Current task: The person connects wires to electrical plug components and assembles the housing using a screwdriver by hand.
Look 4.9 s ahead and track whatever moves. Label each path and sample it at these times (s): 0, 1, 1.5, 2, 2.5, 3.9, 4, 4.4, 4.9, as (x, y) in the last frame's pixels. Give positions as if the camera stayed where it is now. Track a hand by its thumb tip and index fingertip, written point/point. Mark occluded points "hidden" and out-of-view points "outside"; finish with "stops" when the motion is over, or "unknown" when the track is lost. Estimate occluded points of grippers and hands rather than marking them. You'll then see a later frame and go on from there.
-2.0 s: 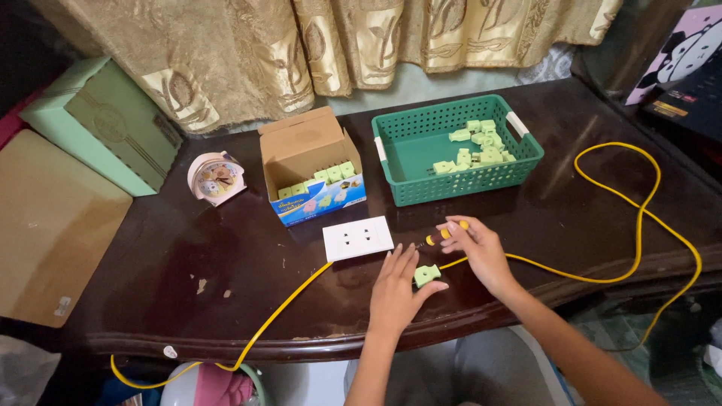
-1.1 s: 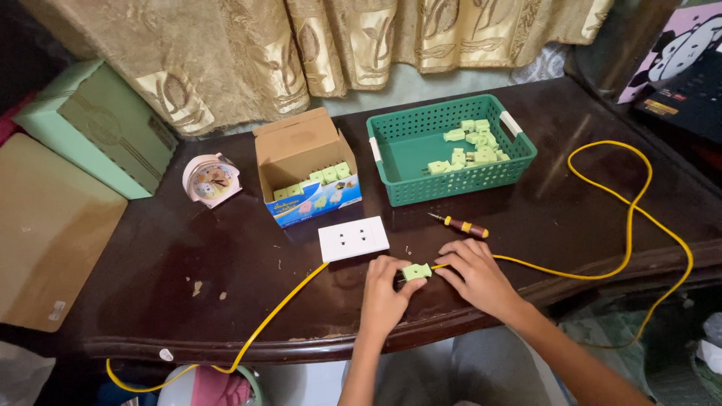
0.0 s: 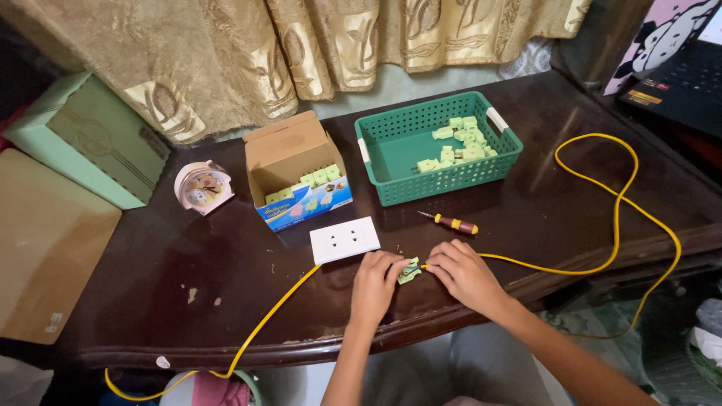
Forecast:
yellow and maroon screwdriver: (450, 222) (450, 222) (450, 222) (450, 222) (438, 223) (414, 259) (414, 257) stops
small brass plug prong: hidden (396, 259) (401, 259) (363, 267) (367, 265) (384, 251) stops
left hand: (408, 263)/(405, 260) (398, 266)/(393, 245) (394, 263)/(400, 263) (351, 270)/(354, 274) (352, 268)/(355, 271) (384, 260)/(383, 253) stops
right hand: (427, 267)/(431, 269) (426, 254)/(426, 256) (421, 256)/(422, 256) (469, 207)/(464, 203) (434, 227)/(443, 222) (408, 268)/(418, 257) (407, 266)/(415, 254) (404, 268)/(406, 242) (405, 263)/(411, 254)

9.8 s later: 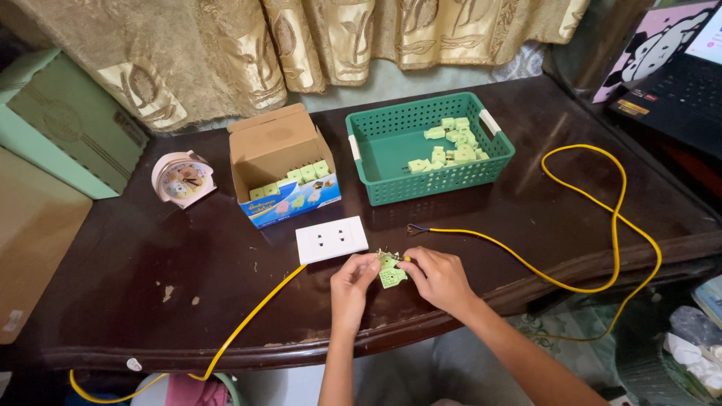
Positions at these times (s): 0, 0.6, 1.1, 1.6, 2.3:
small brass plug prong: (379, 254) (374, 255) (374, 260) (380, 269) (384, 273)
left hand: (381, 262)/(383, 255) (367, 261)/(370, 253) (371, 269)/(372, 260) (377, 275)/(379, 268) (371, 280)/(385, 275)

